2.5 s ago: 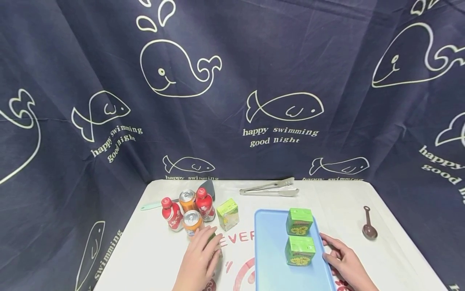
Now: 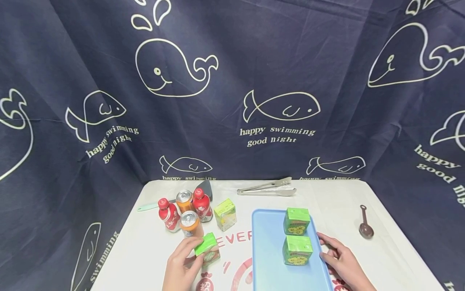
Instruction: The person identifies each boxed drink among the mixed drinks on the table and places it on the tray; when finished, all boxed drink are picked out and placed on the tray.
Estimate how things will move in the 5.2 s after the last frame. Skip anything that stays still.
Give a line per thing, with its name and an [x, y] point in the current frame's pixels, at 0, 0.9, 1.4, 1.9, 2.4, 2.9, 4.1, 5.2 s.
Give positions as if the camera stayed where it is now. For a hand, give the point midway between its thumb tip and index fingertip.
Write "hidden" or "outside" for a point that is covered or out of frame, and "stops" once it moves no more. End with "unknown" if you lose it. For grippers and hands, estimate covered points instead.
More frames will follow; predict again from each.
green and brown drink carton: [209, 247] [220, 240] [232, 232] [246, 227] [260, 223] [267, 220] stops
left hand: [208, 250] [221, 238] [234, 230] [248, 224] [263, 218] [270, 216] [268, 215] [233, 208]

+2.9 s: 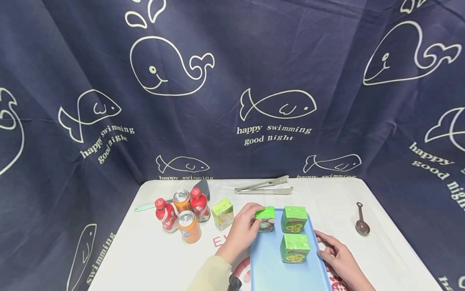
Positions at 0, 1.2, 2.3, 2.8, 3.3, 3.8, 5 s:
pale yellow-green drink carton: [223, 214] [223, 214] [223, 214] [225, 212] [225, 213] [225, 213] [252, 233]
left hand: [268, 214] [266, 213] [231, 207] [227, 210] [227, 210] [227, 212] [255, 229]

